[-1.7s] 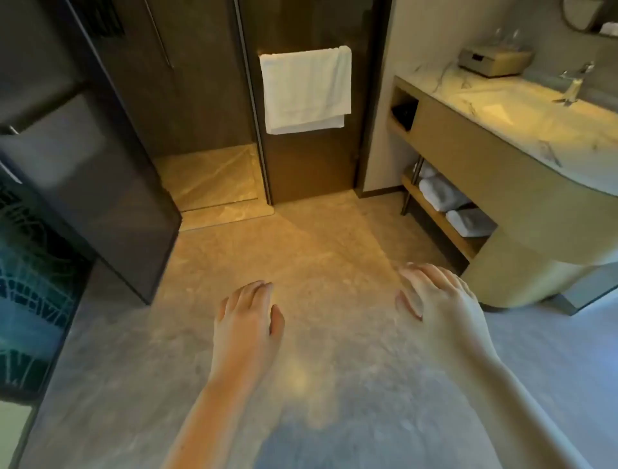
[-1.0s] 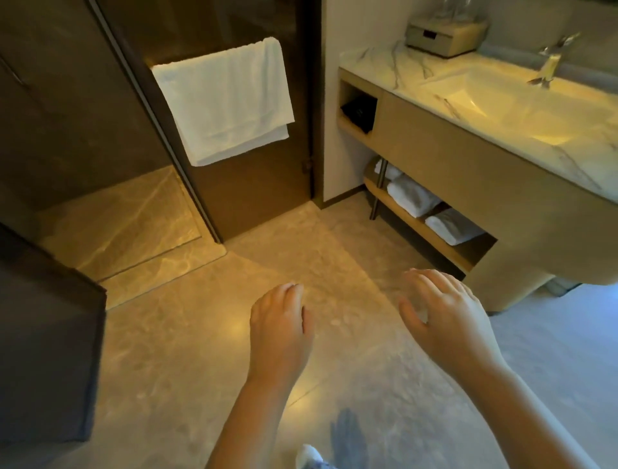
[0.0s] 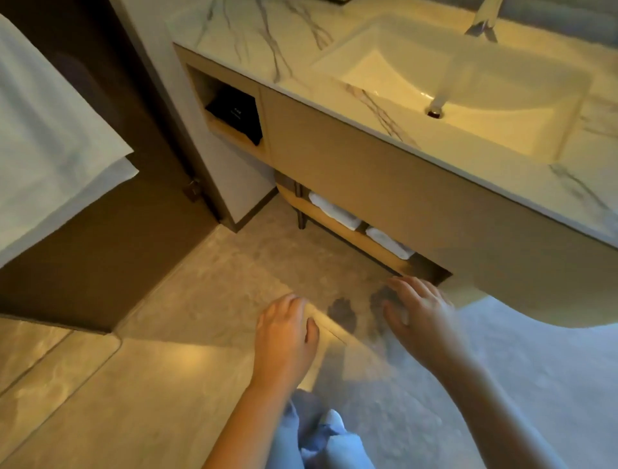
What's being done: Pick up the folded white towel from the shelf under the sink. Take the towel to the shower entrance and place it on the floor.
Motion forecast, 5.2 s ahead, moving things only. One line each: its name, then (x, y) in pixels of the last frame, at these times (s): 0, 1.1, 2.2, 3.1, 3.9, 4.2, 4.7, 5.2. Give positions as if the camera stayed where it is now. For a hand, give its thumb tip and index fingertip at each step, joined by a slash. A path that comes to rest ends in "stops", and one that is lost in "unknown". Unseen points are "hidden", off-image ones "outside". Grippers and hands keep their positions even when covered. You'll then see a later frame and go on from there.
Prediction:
white bath mat towel: (389, 243) (389, 243) (393, 236) (392, 245) (337, 256) (306, 280) (265, 271) (269, 298)
left hand: (309, 319)/(306, 297) (356, 255)/(358, 244) (366, 258)/(367, 245) (372, 265)/(372, 246) (324, 265)/(322, 248) (291, 279)/(286, 261) (245, 271)/(237, 258) (224, 317)/(211, 299)
right hand: (384, 305)/(385, 282) (377, 270)/(384, 260) (388, 256)/(392, 250) (384, 270)/(392, 258) (347, 267)/(353, 255) (314, 275)/(317, 264) (271, 265)/(271, 251) (285, 286)/(279, 268)

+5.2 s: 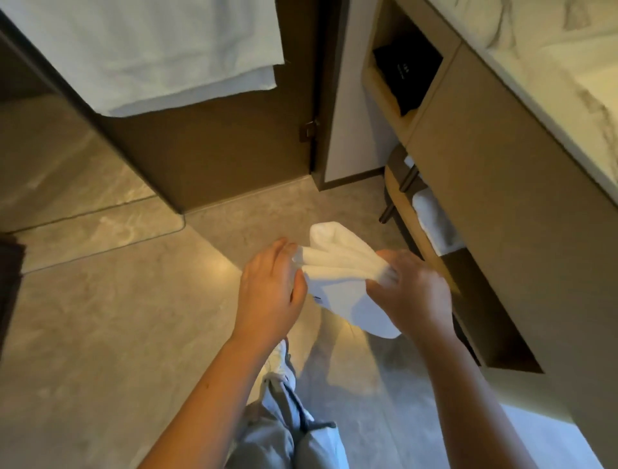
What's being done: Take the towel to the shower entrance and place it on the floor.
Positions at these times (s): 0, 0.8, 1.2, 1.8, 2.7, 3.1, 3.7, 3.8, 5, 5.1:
white bath mat towel: (348, 280) outside hidden hidden outside outside outside outside (47, 255) (56, 263)
left hand: (297, 272)/(294, 246) outside unknown
right hand: (372, 279)/(376, 258) outside unknown

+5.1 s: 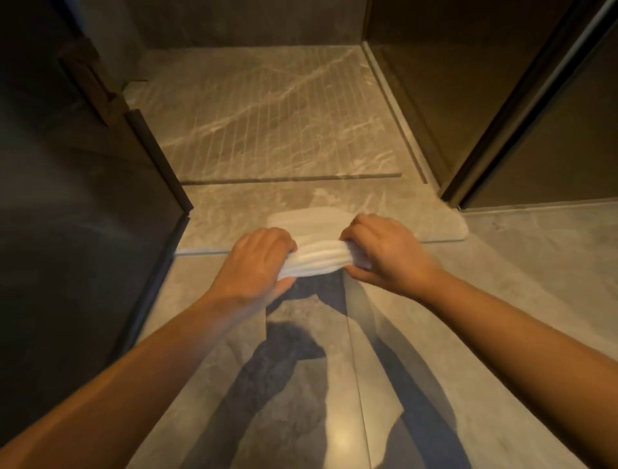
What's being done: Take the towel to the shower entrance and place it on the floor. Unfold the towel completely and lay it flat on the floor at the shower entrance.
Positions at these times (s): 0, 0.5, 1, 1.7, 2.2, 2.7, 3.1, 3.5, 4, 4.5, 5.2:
white bath mat towel: (316, 244) (317, 298) (318, 310) (305, 321) (305, 321) (309, 321) (310, 318) (305, 326) (354, 321) (347, 325) (351, 322)
left hand: (287, 279)/(289, 248) (289, 386)/(292, 353) (266, 346)/(267, 326) (228, 355)/(226, 329) (219, 356)/(218, 331) (188, 365)/(191, 343) (187, 368)/(193, 351) (229, 353)/(231, 330) (312, 331)/(311, 307) (322, 343)/(319, 310) (297, 362)/(291, 327)
right hand: (349, 269)/(347, 241) (339, 364)/(339, 337) (347, 341)/(344, 305) (329, 365)/(319, 306) (288, 333)/(296, 301) (242, 332)/(266, 304) (256, 330)/(267, 305) (278, 312)/(285, 303) (405, 278)/(408, 273) (421, 355)/(423, 301) (391, 364)/(385, 306)

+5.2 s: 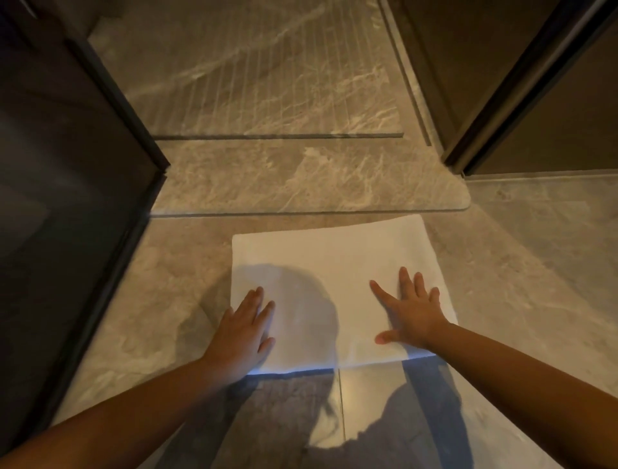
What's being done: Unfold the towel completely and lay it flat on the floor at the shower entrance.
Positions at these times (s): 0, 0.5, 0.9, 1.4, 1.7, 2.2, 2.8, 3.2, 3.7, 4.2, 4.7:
white bath mat towel: (335, 293) (288, 295) (244, 297) (246, 295) (247, 294) (234, 294) (279, 285) (329, 289) (331, 290) (332, 293) (336, 285)
left hand: (276, 332)/(272, 296) (220, 336)/(219, 297) (174, 341)/(172, 304) (173, 374)/(179, 332) (168, 352)/(171, 336) (164, 294)/(156, 280) (261, 285)/(253, 254) (320, 294)/(316, 263) (323, 320)/(321, 280) (292, 324)/(293, 274) (239, 333)/(251, 277)
right hand: (374, 337)/(372, 277) (317, 339)/(314, 277) (275, 339)/(265, 283) (225, 369)/(216, 324) (197, 362)/(193, 322) (188, 297)/(187, 296) (364, 231)/(368, 212) (524, 272)/(536, 256) (525, 316)/(540, 298) (412, 321)/(415, 270) (343, 319)/(353, 261)

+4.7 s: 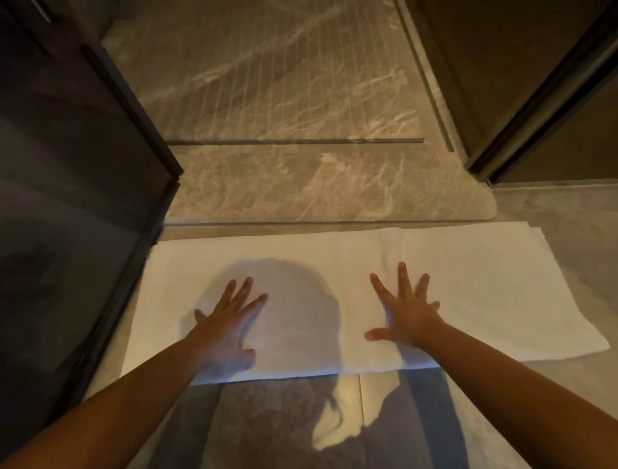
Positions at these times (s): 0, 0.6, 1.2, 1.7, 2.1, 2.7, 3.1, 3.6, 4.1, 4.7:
white bath mat towel: (355, 300) (343, 293) (343, 289) (344, 287) (349, 285) stops
left hand: (255, 350)/(267, 291) (244, 334)/(234, 279) (245, 327)/(234, 265) (245, 325)/(234, 263) (297, 317)/(287, 260) (317, 329)/(310, 257) (315, 329)/(310, 257) (295, 310)/(289, 262) stops
right hand: (363, 337)/(373, 274) (377, 334)/(386, 273) (406, 320)/(424, 261) (414, 317)/(434, 261) (402, 307)/(405, 268) (454, 270)/(472, 243) (393, 321)/(393, 288) (393, 294)/(396, 272) (343, 244)/(344, 229) (347, 229)/(348, 227)

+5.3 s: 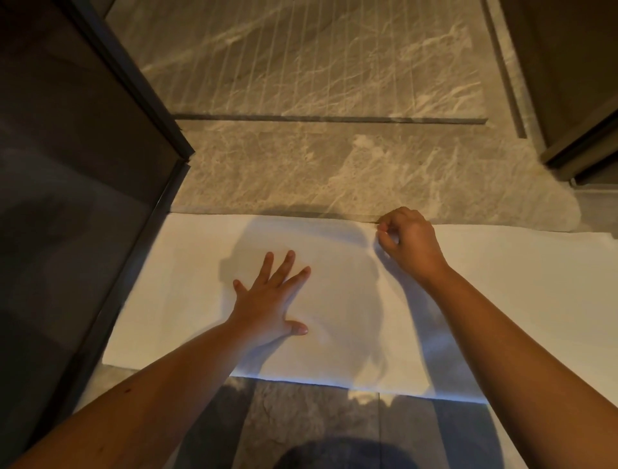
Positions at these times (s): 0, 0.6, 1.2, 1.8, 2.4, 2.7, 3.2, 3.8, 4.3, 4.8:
white bath mat towel: (380, 305) (383, 310) (386, 330) (369, 336) (384, 359) (377, 368) (441, 415) (470, 456) (414, 466) (394, 464)
left hand: (308, 325)/(308, 263) (309, 319)/(308, 264) (275, 303)/(275, 300) (295, 372)/(281, 381) (342, 376)/(332, 384) (305, 426)/(287, 436) outside outside outside outside
right hand: (382, 229)/(382, 230) (377, 275)/(375, 272) (387, 336)/(397, 353) (466, 371)/(465, 367) outside outside outside outside outside outside/(319, 442)

